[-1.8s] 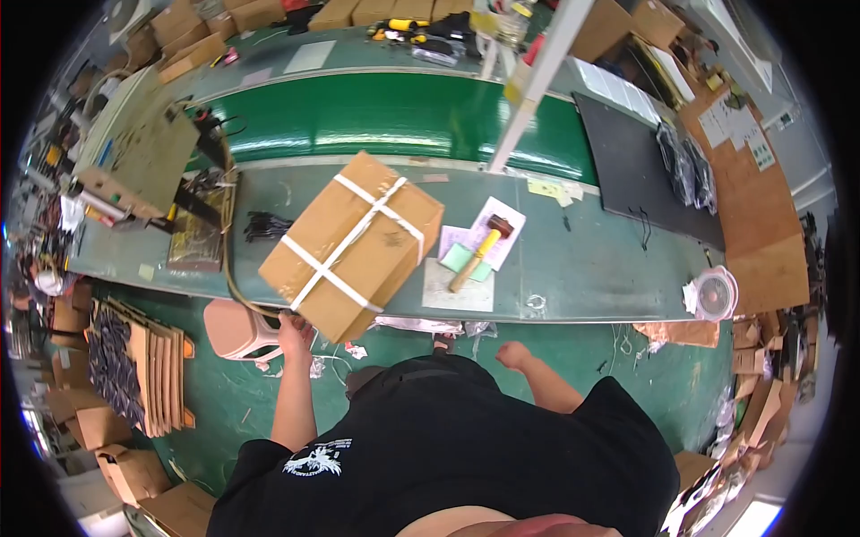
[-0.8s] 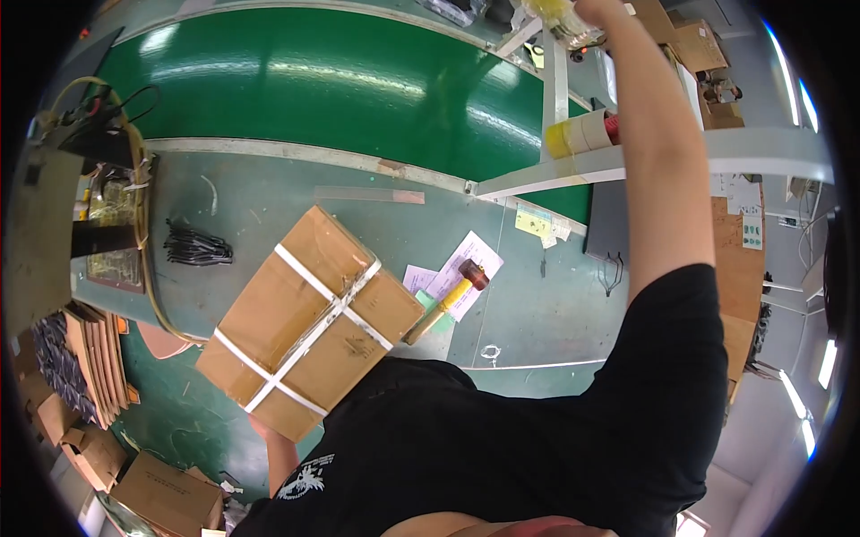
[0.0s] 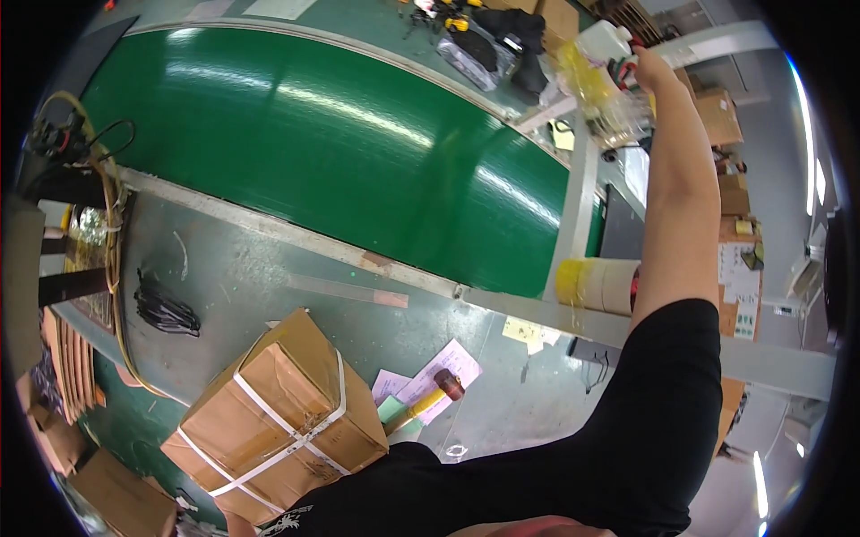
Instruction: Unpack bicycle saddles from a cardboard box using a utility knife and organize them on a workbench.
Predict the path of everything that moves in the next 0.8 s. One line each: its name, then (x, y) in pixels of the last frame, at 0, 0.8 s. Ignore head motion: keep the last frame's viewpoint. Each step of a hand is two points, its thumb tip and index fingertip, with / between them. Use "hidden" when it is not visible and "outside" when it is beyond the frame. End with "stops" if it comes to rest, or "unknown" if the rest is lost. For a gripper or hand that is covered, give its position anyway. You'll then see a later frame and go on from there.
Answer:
left hand: (248, 339)/(261, 325) (209, 420)/(217, 406)
right hand: (634, 71)/(629, 52) (639, 47)/(640, 36)

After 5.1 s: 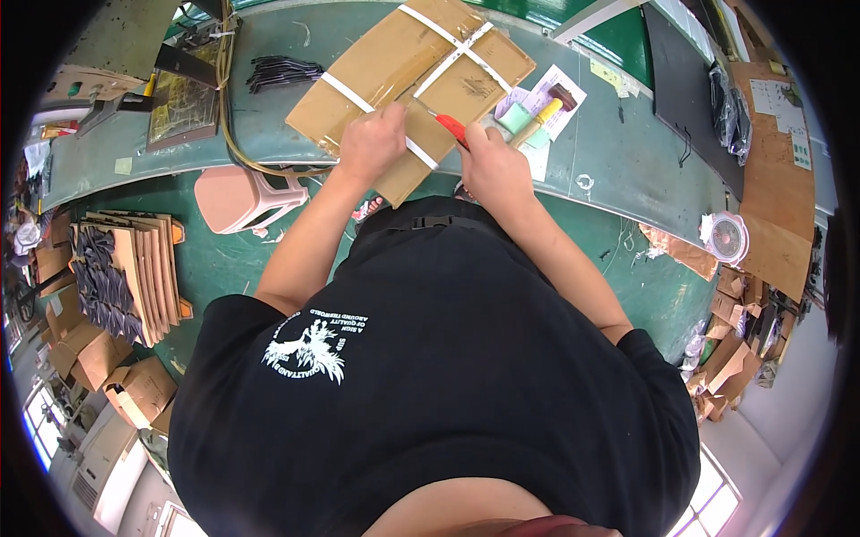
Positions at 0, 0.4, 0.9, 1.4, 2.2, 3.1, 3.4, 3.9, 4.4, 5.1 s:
red utility knife: (451, 126) (469, 129) (459, 146) (454, 169) (384, 171) (397, 151) (401, 151) (407, 152) (492, 156) (600, 303)
long white packing strap: (423, 87) (338, 132) (336, 204) (344, 198) (366, 220) (348, 341) (337, 362) (341, 477) (312, 323) (500, 270)
left hand: (399, 113)/(392, 118) (339, 144)/(339, 147) (323, 249)/(320, 254) (326, 235)/(318, 242) (373, 242)/(363, 251) (351, 390)/(350, 395) (311, 485)/(313, 489) (368, 490)/(367, 492) (341, 332)/(340, 333) (474, 298)/(468, 293)
right hand: (456, 143)/(468, 139) (463, 146)/(476, 130) (452, 162)/(460, 141) (444, 185)/(450, 167) (382, 197)/(399, 167) (386, 182)/(410, 154) (393, 178)/(414, 159) (398, 175)/(426, 151) (482, 178)/(504, 165) (587, 304)/(591, 310)

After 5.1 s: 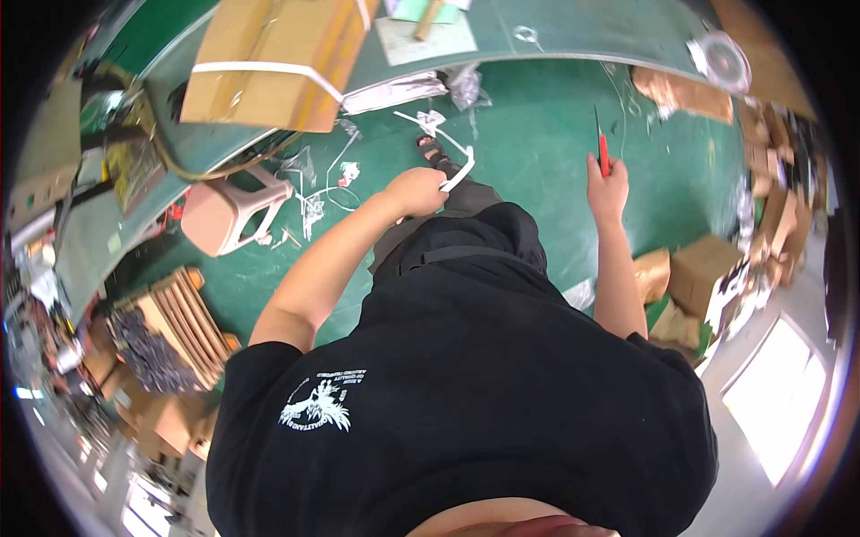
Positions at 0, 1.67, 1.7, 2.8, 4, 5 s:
red utility knife: (603, 150) outside outside (290, 21) outside outside
long white packing strap: (460, 150) (509, 85) stops
white packing strap: (275, 67) (271, 68) (275, 65) (307, 78) (331, 115) (331, 115)
white packing strap: (364, 13) (364, 13) (364, 13) (364, 13) (316, 3) outside
left hand: (445, 194)/(439, 193) (261, 65)/(273, 63) (265, 62)/(278, 62) (314, 50)/(314, 62) outside outside
right hand: (588, 156)/(599, 164) (414, 6)/outside (389, 7)/outside (291, 13)/(289, 2) outside outside

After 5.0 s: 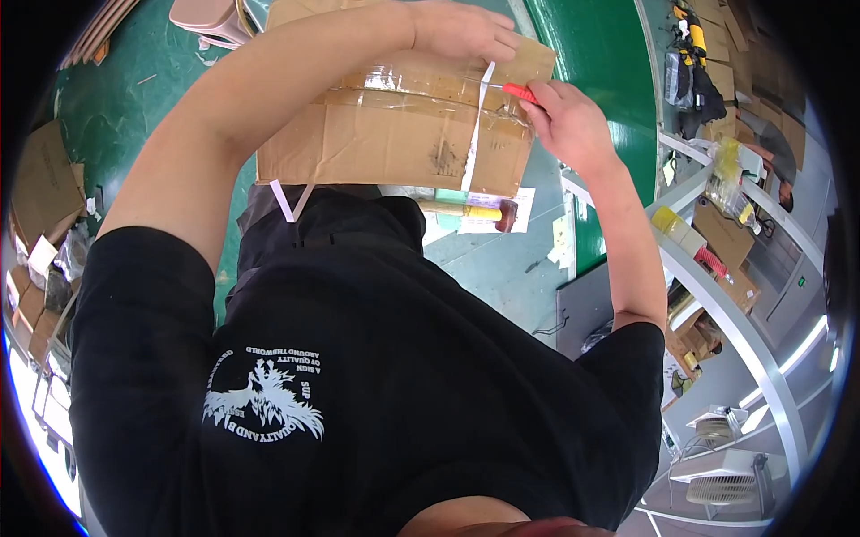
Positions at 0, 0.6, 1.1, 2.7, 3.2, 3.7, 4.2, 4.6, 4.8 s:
cardboard box: (403, 105) (403, 105) (403, 105) (383, 84) (402, 100) (409, 71) (402, 82) (404, 87) (420, 118)
red utility knife: (521, 93) (522, 95) (574, 137) hidden hidden (502, 189) stops
white packing strap: (289, 212) (289, 212) (289, 212) (310, 168) (284, 160) (301, 174) (317, 322) (343, 293) (343, 293)
white packing strap: (481, 105) (483, 102) (431, 208) (456, 124) (456, 124) (456, 124) (456, 124) (456, 124) (436, 135)
left hand: (486, 68)/(486, 58) (485, 70)/(491, 59) outside (314, 85)/(323, 111) (327, 136)/(342, 148) (316, 83)/(328, 104) (325, 99)/(331, 123) (241, 108)/(244, 113) (365, 41)/(362, 53)
right hand: (531, 107)/(537, 98) (532, 112)/(539, 101) (568, 146)/(577, 135) (312, 176)/(302, 171) (336, 155)/(318, 152) (295, 274)/(289, 273) (332, 307)/(324, 299) (394, 185)/(400, 190) (420, 171)/(425, 179)

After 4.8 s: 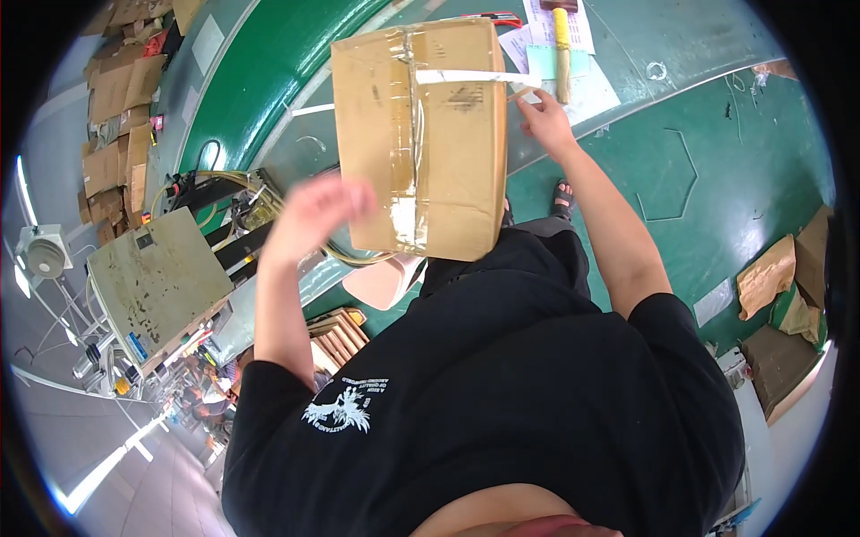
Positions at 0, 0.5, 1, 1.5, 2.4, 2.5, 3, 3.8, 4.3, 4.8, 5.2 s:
cardboard box: (419, 138) (420, 142) (438, 139) (412, 132) (377, 141) (377, 141) (377, 141) (383, 121) (376, 117) stops
red utility knife: (497, 19) (497, 19) (497, 19) (497, 19) (464, 20) (469, 21) (493, 23) (481, 18) (321, 4) (304, 10) (313, 15)
white packing strap: (497, 78) (547, 98) (575, 103) (742, 261) (704, 218) (699, 213) (673, 189) stops
left hand: (357, 200)/(369, 198) (501, 28)/(483, 25) (465, 24)/(459, 26) (378, 11)/(370, 12) (353, 259)/(341, 248) (342, 256)/(330, 245) (290, 154)/(285, 134) (307, 76)/(307, 61) (301, 78)/(302, 67) stops
right hand: (515, 102)/(531, 92) (538, 92)/(526, 103) (595, 103)/(588, 119) (735, 306)/(736, 301) (496, 33)/(491, 21) (501, 33)/(496, 27) (505, 44)/(511, 27) (483, 27)/(492, 22) (339, 5)/(341, 6) (323, 11)/(327, 13) (328, 20)/(327, 22)

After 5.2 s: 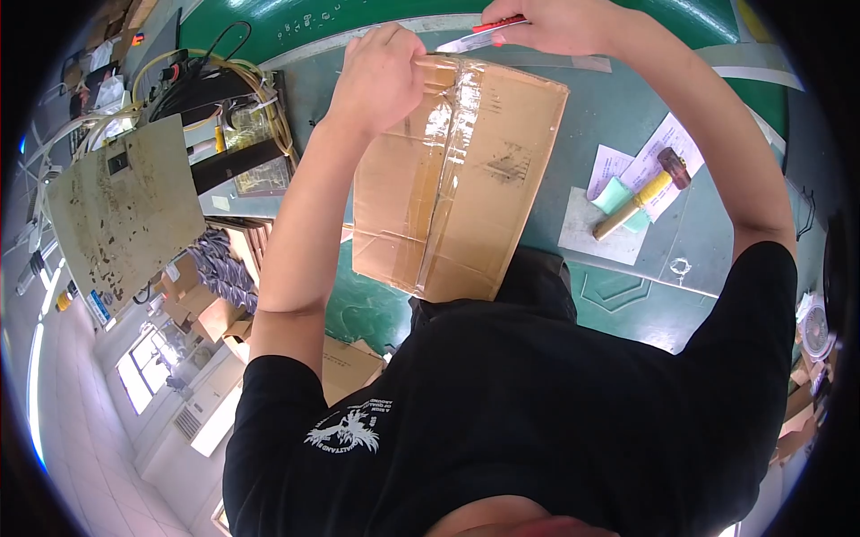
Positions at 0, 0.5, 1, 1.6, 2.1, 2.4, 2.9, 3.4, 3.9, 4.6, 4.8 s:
cardboard box: (457, 175) (453, 177) (446, 181) (450, 180) (422, 244) (426, 235) (425, 247) (391, 233) (452, 186) (422, 194) (422, 195)
red utility knife: (492, 32) (586, 58) (470, 157) (412, 325) (423, 336) (420, 330) (409, 315) (384, 306) (410, 326) (418, 299) (426, 300)
left hand: (403, 60)/(413, 52) (412, 62)/(418, 56) (419, 60)/(436, 55) (381, 47)/(413, 37) (426, 260)/(444, 266) (385, 254)/(422, 257) (397, 252)/(406, 257) (299, 222)/(307, 214) (408, 189)/(414, 177) (463, 197)/(450, 195) (465, 182)/(453, 190)
right hand: (496, 42)/(490, 33) (591, 82)/(591, 59) (465, 154)/(487, 152) (416, 323)/(429, 320) (419, 332)/(434, 331) (416, 326)/(434, 321) (400, 303)/(420, 296) (380, 294)/(395, 290) (415, 313)/(434, 307) (432, 298)/(443, 302) (444, 302)/(452, 301)

